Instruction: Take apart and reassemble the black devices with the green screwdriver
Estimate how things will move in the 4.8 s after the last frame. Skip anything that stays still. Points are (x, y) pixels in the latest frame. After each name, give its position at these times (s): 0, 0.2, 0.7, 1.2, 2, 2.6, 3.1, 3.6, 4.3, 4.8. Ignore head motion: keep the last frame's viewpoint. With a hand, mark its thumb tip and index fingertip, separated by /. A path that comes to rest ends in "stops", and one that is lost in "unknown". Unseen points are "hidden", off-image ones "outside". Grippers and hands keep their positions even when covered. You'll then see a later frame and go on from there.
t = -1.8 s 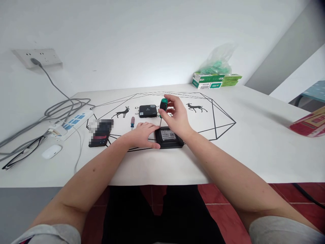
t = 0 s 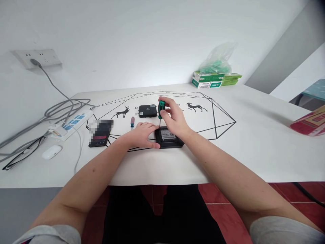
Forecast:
green and black screwdriver: (161, 110) (162, 109) (162, 109) (162, 109) (163, 108) (165, 106) (165, 105) (162, 111) (160, 117) (160, 118)
left hand: (161, 148)/(160, 128) (161, 148)/(160, 128) (161, 148)/(160, 128) (161, 148)/(160, 129) (161, 148)/(160, 128) (151, 126)/(151, 129) (145, 122)/(147, 120) (161, 148)/(164, 128) (159, 145)/(163, 126) (160, 145)/(160, 128)
right hand: (159, 112)/(158, 99) (158, 112)/(159, 99) (158, 112)/(158, 98) (157, 113)/(159, 98) (160, 112)/(164, 97) (161, 109)/(169, 94) (162, 109)/(168, 95) (159, 115)/(159, 103) (154, 119)/(156, 110) (159, 113)/(157, 110)

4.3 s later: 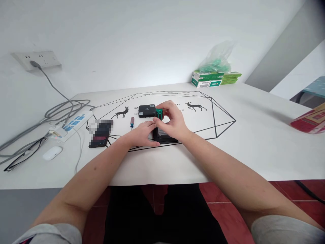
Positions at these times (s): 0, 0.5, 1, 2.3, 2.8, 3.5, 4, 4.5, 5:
right hand: (154, 119)/(155, 110) (158, 113)/(156, 110) (164, 110)/(154, 112) (166, 110)/(156, 111) (152, 119)/(158, 110) (167, 110)/(158, 111) (153, 119)/(159, 109) (165, 112)/(155, 110) (154, 118)/(157, 109)

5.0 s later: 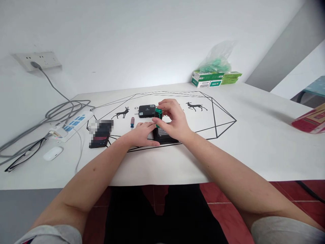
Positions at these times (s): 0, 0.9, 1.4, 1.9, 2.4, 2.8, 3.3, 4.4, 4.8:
green and black screwdriver: (158, 117) (162, 114) (164, 112) (161, 115) (159, 118) (159, 118) (159, 116) (161, 116) (159, 118)
right hand: (154, 119)/(157, 110) (158, 115)/(163, 102) (160, 113)/(165, 101) (160, 116)/(158, 109) (165, 113)/(154, 109) (160, 115)/(158, 111) (154, 120)/(158, 106) (159, 119)/(157, 107) (165, 113)/(154, 110)

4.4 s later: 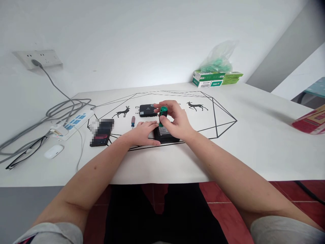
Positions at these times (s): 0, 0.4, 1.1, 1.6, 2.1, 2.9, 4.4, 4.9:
green and black screwdriver: (162, 115) (160, 117) (161, 114) (163, 113) (162, 117) (161, 115) (187, 99) (186, 105)
small red and blue screwdriver: (133, 123) (133, 123) (133, 123) (133, 123) (133, 123) (133, 123) (132, 129) (135, 118)
left hand: (161, 144)/(163, 125) (161, 144)/(161, 127) (161, 144)/(163, 125) (161, 144)/(163, 124) (162, 144)/(162, 127) (162, 144)/(164, 125) (136, 119)/(133, 119) (134, 109)/(133, 113)
right hand: (160, 118)/(158, 107) (166, 112)/(155, 109) (156, 118)/(160, 104) (157, 116)/(163, 102) (163, 117)/(157, 109) (156, 120)/(161, 105) (180, 98)/(188, 92) (178, 110)/(179, 105)

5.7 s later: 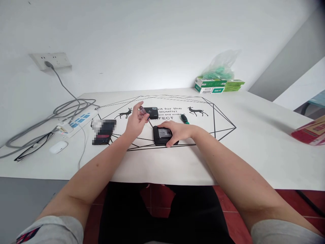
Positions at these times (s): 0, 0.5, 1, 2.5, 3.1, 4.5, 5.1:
small red and blue screwdriver: (145, 115) (139, 120) (142, 120) (134, 121) stops
black device cover with label: (165, 134) (165, 134) (164, 134) (162, 130) (162, 138) (162, 146) (162, 146)
black device case shell: (164, 143) (163, 143) (164, 143) (164, 140) (154, 134) (161, 133) (161, 129)
left hand: (148, 114)/(143, 105) (142, 119)/(133, 112) (149, 121)/(140, 113) (156, 144)/(154, 118) (154, 138)/(153, 125) (153, 135)/(153, 125) (156, 134)/(152, 129)
right hand: (167, 148)/(156, 128) (167, 148)/(156, 127) (168, 148)/(155, 128) (159, 137)/(155, 122) (168, 141)/(166, 129) (154, 130)/(152, 131) (156, 128)/(156, 129)

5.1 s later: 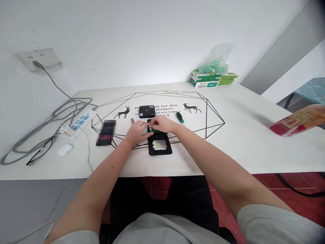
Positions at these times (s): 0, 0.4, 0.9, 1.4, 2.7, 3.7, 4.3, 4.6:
green and black screwdriver: (180, 118) (180, 118) hidden hidden (187, 110) (155, 122) (154, 123) (153, 124)
green circuit board: (157, 129) (159, 126) (173, 118) (175, 120) (176, 130) stops
left hand: (153, 132)/(150, 127) (154, 132)/(151, 128) (152, 133)/(149, 129) (150, 131)/(147, 127) (151, 132)/(149, 126) (156, 151)/(152, 141) (156, 151)/(152, 142) (156, 152)/(157, 133)
right hand: (154, 127)/(153, 127) (163, 123)/(167, 124) (176, 116)/(178, 114) (181, 117)/(183, 114) (185, 108)/(187, 105) (151, 122)/(155, 112) (149, 123)/(154, 113) (148, 125)/(152, 115)

